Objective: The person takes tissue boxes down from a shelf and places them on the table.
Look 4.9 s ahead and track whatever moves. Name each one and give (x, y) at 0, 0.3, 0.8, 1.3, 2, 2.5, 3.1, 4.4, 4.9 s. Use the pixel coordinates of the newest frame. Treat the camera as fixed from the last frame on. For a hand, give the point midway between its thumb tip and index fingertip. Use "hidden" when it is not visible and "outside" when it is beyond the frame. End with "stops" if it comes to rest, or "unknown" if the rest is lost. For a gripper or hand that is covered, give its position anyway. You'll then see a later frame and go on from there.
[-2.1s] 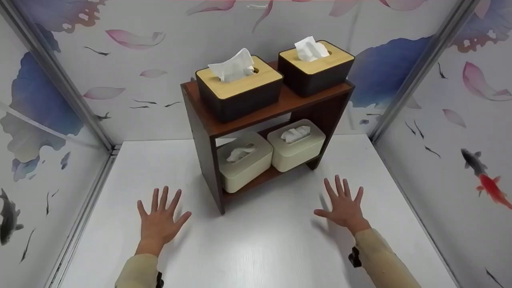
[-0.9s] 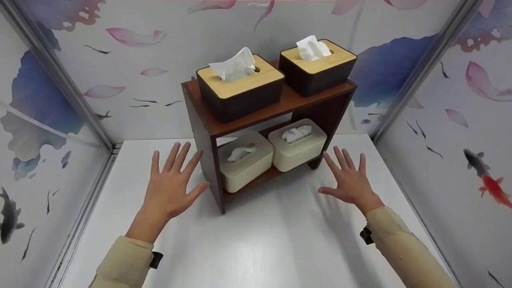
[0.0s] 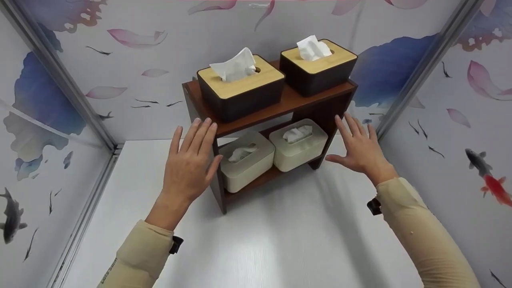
brown wooden shelf: (270, 127) (270, 127) (270, 127) (269, 125) (269, 124) (269, 123) (266, 122) (261, 115) (262, 115)
left hand: (222, 140) (222, 136) (221, 131) (220, 130) (218, 128) (216, 128) (208, 123) (189, 102) (189, 103)
right hand: (334, 139) (338, 133) (342, 123) (343, 116) (344, 104) (344, 104) (342, 104) (331, 111) (329, 112)

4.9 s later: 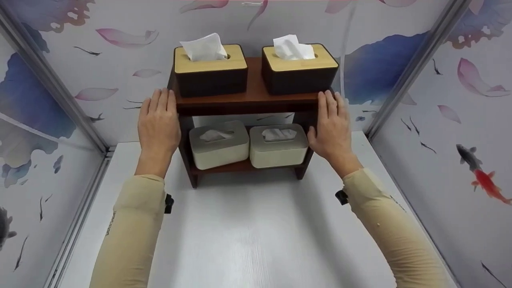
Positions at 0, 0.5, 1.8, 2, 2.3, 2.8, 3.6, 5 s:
black tissue box with wooden lid: (299, 68) (299, 68) (299, 68) (299, 68) (299, 68) (295, 67) (294, 68) (287, 74)
left hand: (177, 103) (192, 108) stops
right hand: (318, 111) (319, 111) (329, 85) (321, 73) (310, 63) (297, 52) (289, 54) (279, 76)

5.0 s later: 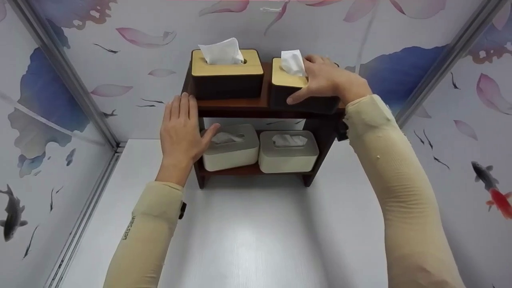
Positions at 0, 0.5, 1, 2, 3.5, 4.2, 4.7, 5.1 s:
black tissue box with wooden lid: (306, 83) (308, 88) (310, 99) (297, 133) (300, 178) (320, 190) (343, 194) (353, 200)
right hand: (294, 83) (297, 92) (301, 102) (290, 133) (295, 181) (314, 192) (335, 195) (347, 199)

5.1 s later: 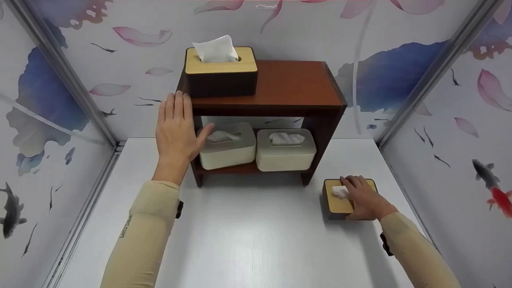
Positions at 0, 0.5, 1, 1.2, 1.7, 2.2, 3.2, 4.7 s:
right hand: (345, 197) (353, 203) (355, 203) (355, 203) (355, 203) (348, 194) (309, 196) (262, 158)

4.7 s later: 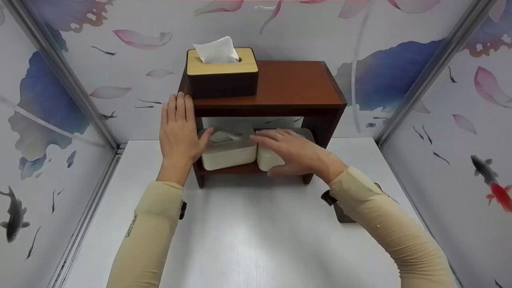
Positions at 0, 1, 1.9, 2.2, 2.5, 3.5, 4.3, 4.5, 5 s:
black tissue box with wooden lid: (222, 72) (222, 72) (223, 73) (224, 73) (224, 74) (227, 77) (234, 85) (238, 87) (243, 98)
right hand: (264, 157) (251, 79) (230, 61) (225, 58) (227, 68) (227, 79) (234, 89) (235, 88) (240, 96)

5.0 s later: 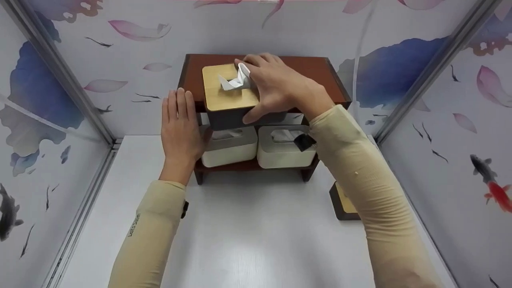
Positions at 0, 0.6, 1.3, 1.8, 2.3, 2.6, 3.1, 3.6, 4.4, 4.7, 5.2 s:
black tissue box with wooden lid: (245, 94) (250, 111) (257, 132) (263, 141) (276, 154) (282, 160) (291, 172) (291, 180) (303, 196) (306, 201) (307, 204)
right hand: (244, 93) (251, 110) (259, 131) (263, 145) (274, 153) (280, 158) (288, 172) (290, 180) (300, 195) (302, 200) (304, 204)

